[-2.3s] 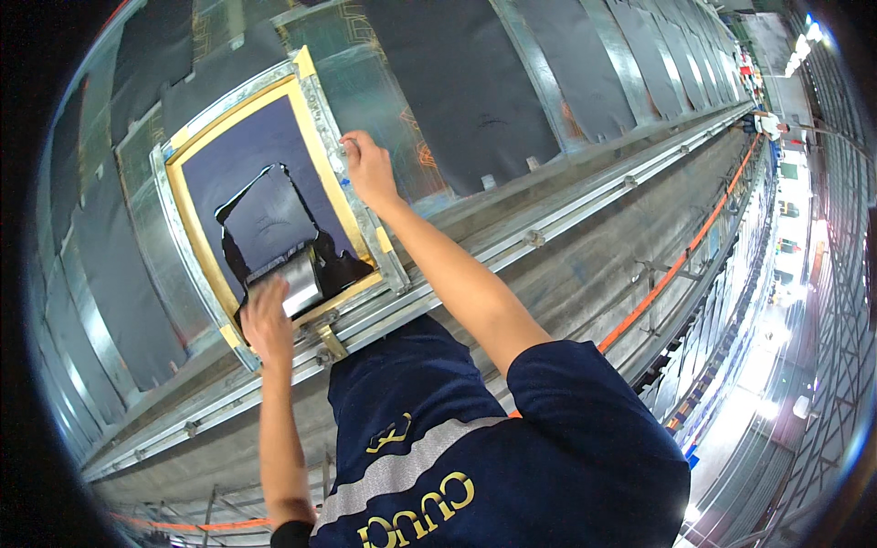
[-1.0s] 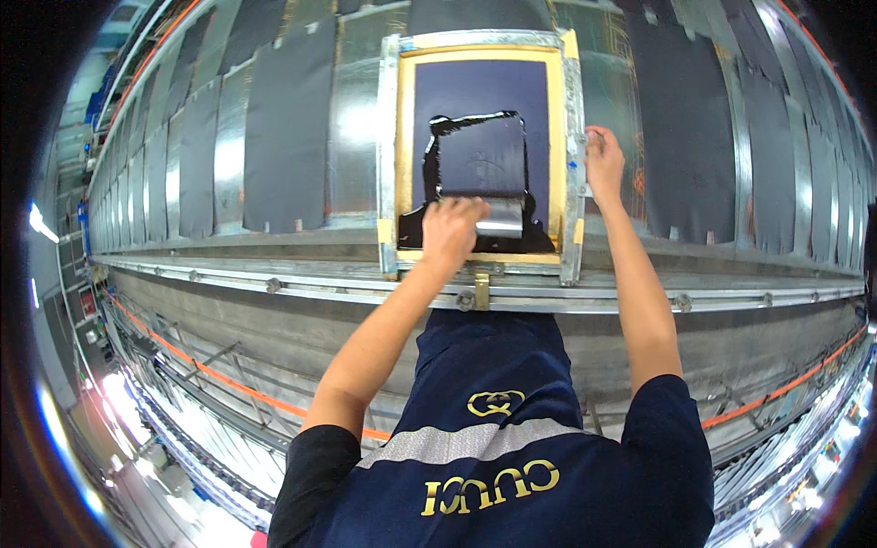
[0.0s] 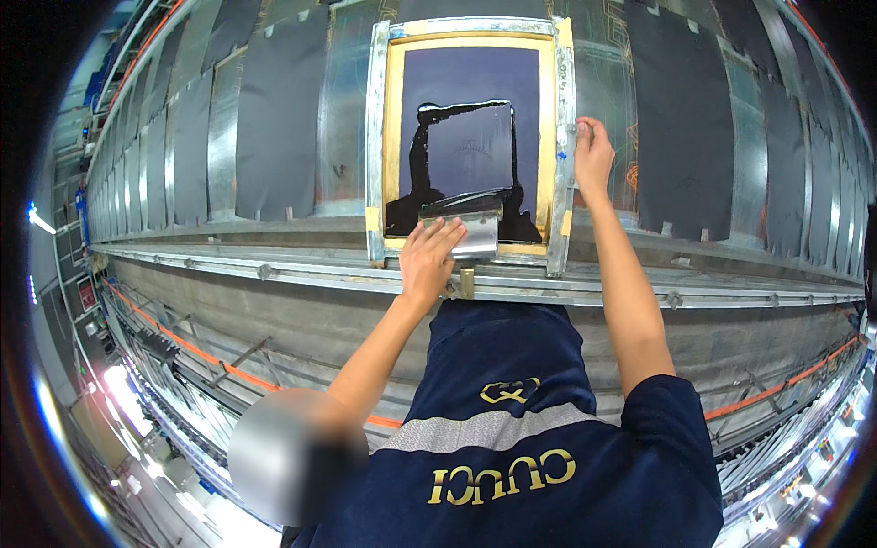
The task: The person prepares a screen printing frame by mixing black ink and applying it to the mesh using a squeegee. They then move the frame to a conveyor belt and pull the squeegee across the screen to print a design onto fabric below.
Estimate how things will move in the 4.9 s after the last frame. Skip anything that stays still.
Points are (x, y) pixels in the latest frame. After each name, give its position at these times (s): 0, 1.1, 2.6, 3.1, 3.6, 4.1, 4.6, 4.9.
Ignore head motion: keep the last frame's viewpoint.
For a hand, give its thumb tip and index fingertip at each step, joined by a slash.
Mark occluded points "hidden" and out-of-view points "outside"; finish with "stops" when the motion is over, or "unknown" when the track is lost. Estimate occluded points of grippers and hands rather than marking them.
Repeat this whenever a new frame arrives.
screen printing frame: (470, 144) (469, 144) (287, 159) (286, 159) (284, 161) (288, 159) (203, 178) (188, 180)
metal squeegee: (459, 233) (467, 115) (282, 231) (280, 162) (279, 139) (277, 217) (206, 227) (197, 230)
left hand: (446, 254)/(465, 228) (448, 118)/(464, 104) (277, 248)/(281, 228) (270, 169)/(278, 159) (271, 145)/(278, 134) (274, 225)/(277, 211) (204, 240)/(205, 223) (192, 243)/(195, 227)
right hand: (583, 124)/(579, 123) (583, 129)/(580, 126) (351, 127)/(357, 124) (353, 130)/(357, 127) (350, 130)/(355, 127) (351, 114)/(355, 111) (224, 153)/(231, 148) (214, 164)/(218, 160)

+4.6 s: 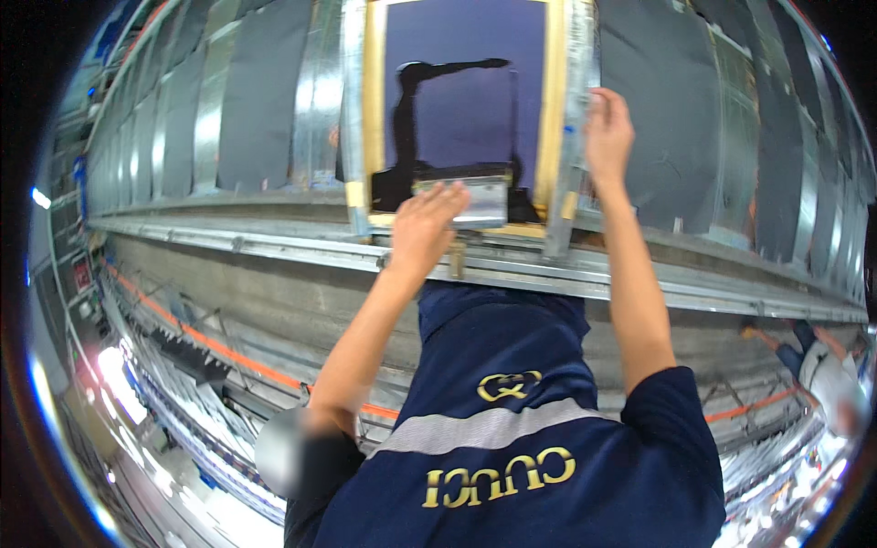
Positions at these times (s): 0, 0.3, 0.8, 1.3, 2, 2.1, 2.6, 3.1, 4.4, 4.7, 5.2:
screen printing frame: (466, 110) (410, 104) (448, 95) (477, 73) (401, 117) (406, 113) (413, 114) (412, 110) (263, 129) stops
metal squeegee: (463, 200) (397, 202) (381, 194) (355, 198) (382, 189) (385, 182) (398, 148) (403, 166) (257, 186) (250, 204) (251, 127)
left hand: (443, 224)/(467, 194) (374, 224)/(398, 195) (354, 215)/(378, 188) (336, 216)/(359, 186) (363, 210)/(380, 183) (368, 205)/(383, 178) (387, 158)/(405, 137) (388, 174)/(405, 162) (254, 203)/(257, 180) (248, 222)/(249, 202) (243, 132)/(251, 121)
right hand: (596, 96)/(592, 92) (521, 95)/(520, 93) (505, 98)/(503, 92) (484, 109)/(491, 91) (523, 92)/(519, 87) (530, 88)/(525, 84) (532, 93)/(529, 91) (534, 95)/(530, 91) (327, 95)/(329, 92) stops

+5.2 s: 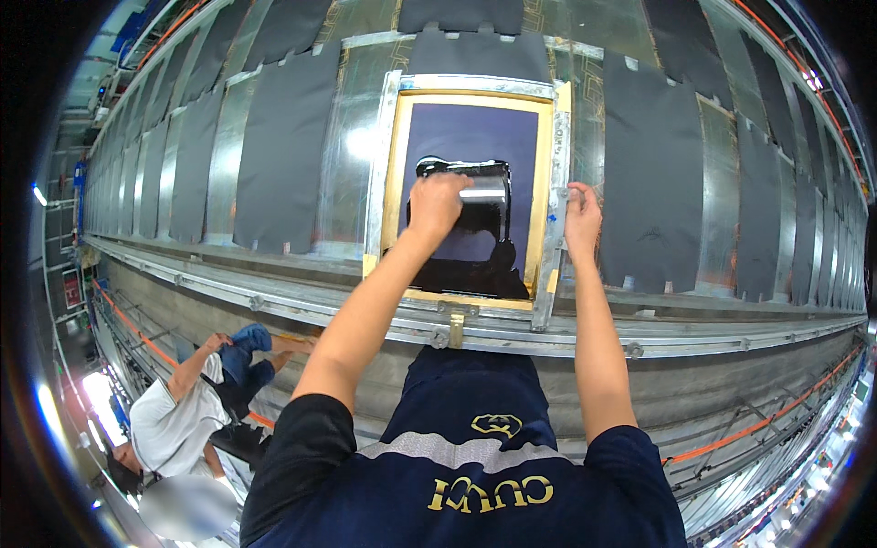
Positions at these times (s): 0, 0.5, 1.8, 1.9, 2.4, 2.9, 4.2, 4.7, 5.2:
screen printing frame: (469, 196) (472, 198) (292, 190) (296, 189) (303, 189) (307, 191) (203, 193) (207, 193) (209, 196)
metal squeegee: (469, 189) (469, 174) (278, 261) (280, 266) (286, 185) (291, 175) (193, 247) (196, 192) (199, 186)
left hand: (454, 191)/(470, 182) (454, 175)/(469, 166) (272, 278)/(278, 258) (274, 281)/(281, 263) (277, 192)/(286, 183) (280, 178)/(291, 168) (193, 261)/(191, 246) (192, 198)/(196, 191) (195, 189)/(200, 182)
right hand: (575, 190)/(571, 186) (575, 192)/(571, 188) (361, 169)/(364, 165) (365, 167)/(368, 164) (372, 174)/(375, 172) (375, 172)/(376, 168) (230, 178)/(234, 175) stops

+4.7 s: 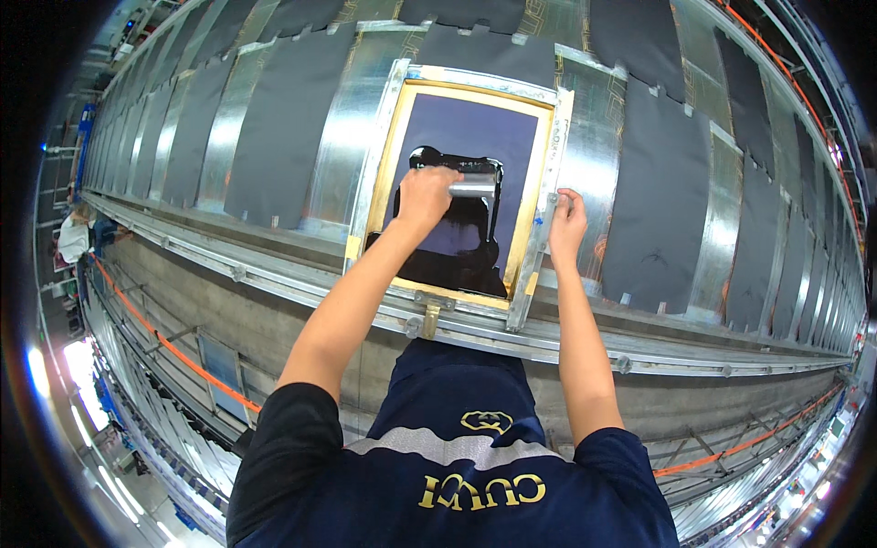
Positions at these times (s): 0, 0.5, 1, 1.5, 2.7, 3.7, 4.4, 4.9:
screen printing frame: (462, 189) (460, 193) (454, 182) (291, 159) (291, 165) (212, 156) (203, 162) (204, 161)
metal squeegee: (458, 184) (460, 174) (442, 258) (277, 220) (273, 156) (198, 204) (188, 173) (187, 193)
left hand: (442, 190)/(458, 181) (447, 176)/(461, 168) (423, 267)/(441, 247) (272, 236)/(277, 216) (266, 163)/(275, 155) (196, 216)/(198, 199) (184, 178)/(188, 169) (184, 195)/(187, 188)
right hand: (564, 198)/(561, 194) (564, 198)/(562, 194) (566, 174)/(562, 169) (367, 150)/(369, 146) (356, 154)/(357, 150) (245, 139)/(249, 137) (230, 149)/(233, 146) (231, 149)/(234, 147)

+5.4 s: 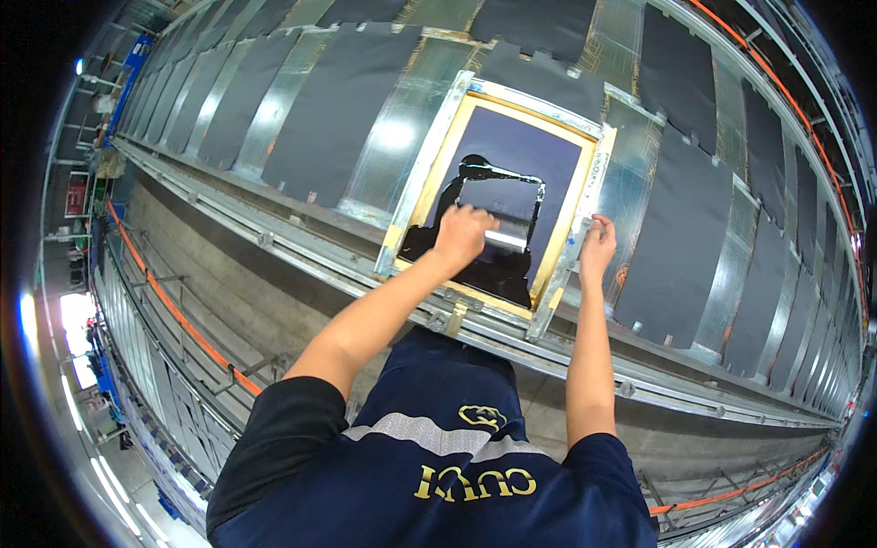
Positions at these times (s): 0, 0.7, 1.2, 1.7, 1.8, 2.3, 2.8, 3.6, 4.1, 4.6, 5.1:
screen printing frame: (496, 200) (368, 148) (338, 153) (338, 152) (339, 155) (339, 153) (320, 135) (254, 134) stops
metal squeegee: (492, 230) (338, 207) (294, 214) (320, 143) (311, 167) (320, 140) (287, 188) (213, 182) (231, 128) (235, 118) (211, 173)
left hand: (478, 229)/(495, 225) (328, 222)/(340, 204) (287, 225)/(298, 208) (309, 148)/(321, 142) (304, 168)/(315, 163) (311, 144)/(323, 140) (277, 201)/(287, 182) (210, 191)/(215, 177) (226, 133)/(232, 126) (229, 121)/(236, 116) (208, 177)/(213, 169)
right hand: (596, 221)/(594, 218) (445, 153)/(445, 150) (402, 148)/(405, 146) (397, 150)/(400, 149) (399, 150)/(402, 149) (399, 149)/(400, 148) (374, 120)/(377, 121) (277, 121)/(283, 119) (271, 123)/(274, 122) stops

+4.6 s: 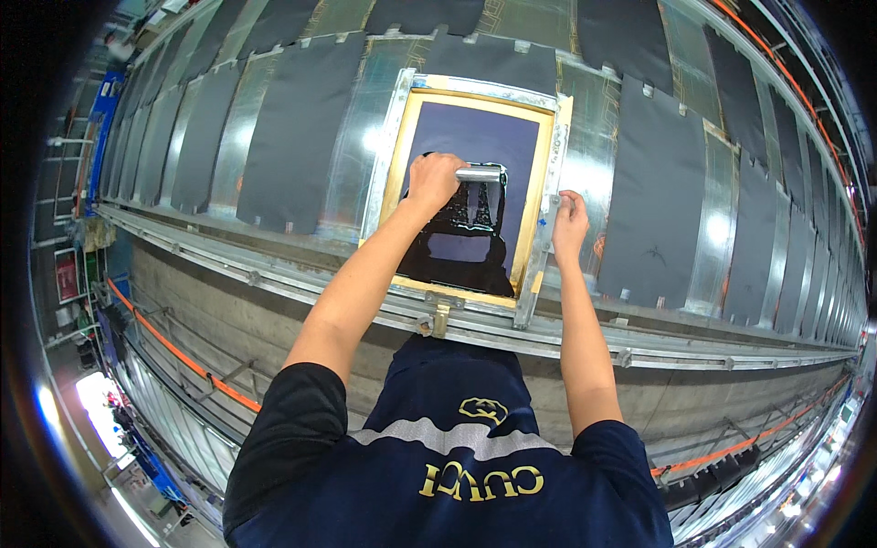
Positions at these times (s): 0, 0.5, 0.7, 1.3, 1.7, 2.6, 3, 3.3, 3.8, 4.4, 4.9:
screen printing frame: (467, 196) (461, 191) (460, 193) (466, 189) (466, 189) (459, 185) (437, 175) (342, 165) (318, 172) stops
metal squeegee: (465, 174) (447, 271) (444, 295) (418, 246) (427, 262) (459, 254) (412, 258) (308, 235) (270, 247) (285, 174) (290, 154)
left hand: (450, 177)/(466, 169) (437, 277)/(454, 265) (429, 304)/(452, 288) (420, 250)/(416, 246) (410, 256)/(407, 252) (443, 271)/(461, 253) (398, 275)/(414, 251) (301, 250)/(308, 229) (266, 259)/(271, 240) (277, 181)/(287, 172) (282, 159)/(291, 152)
right hand: (567, 198)/(563, 195) (567, 192)/(565, 187) (569, 200)/(578, 191) (446, 308)/(442, 283) (443, 281)/(445, 269) (556, 192)/(559, 182) (536, 164)/(533, 160) (409, 154)/(412, 151) (363, 158)/(367, 155) stops

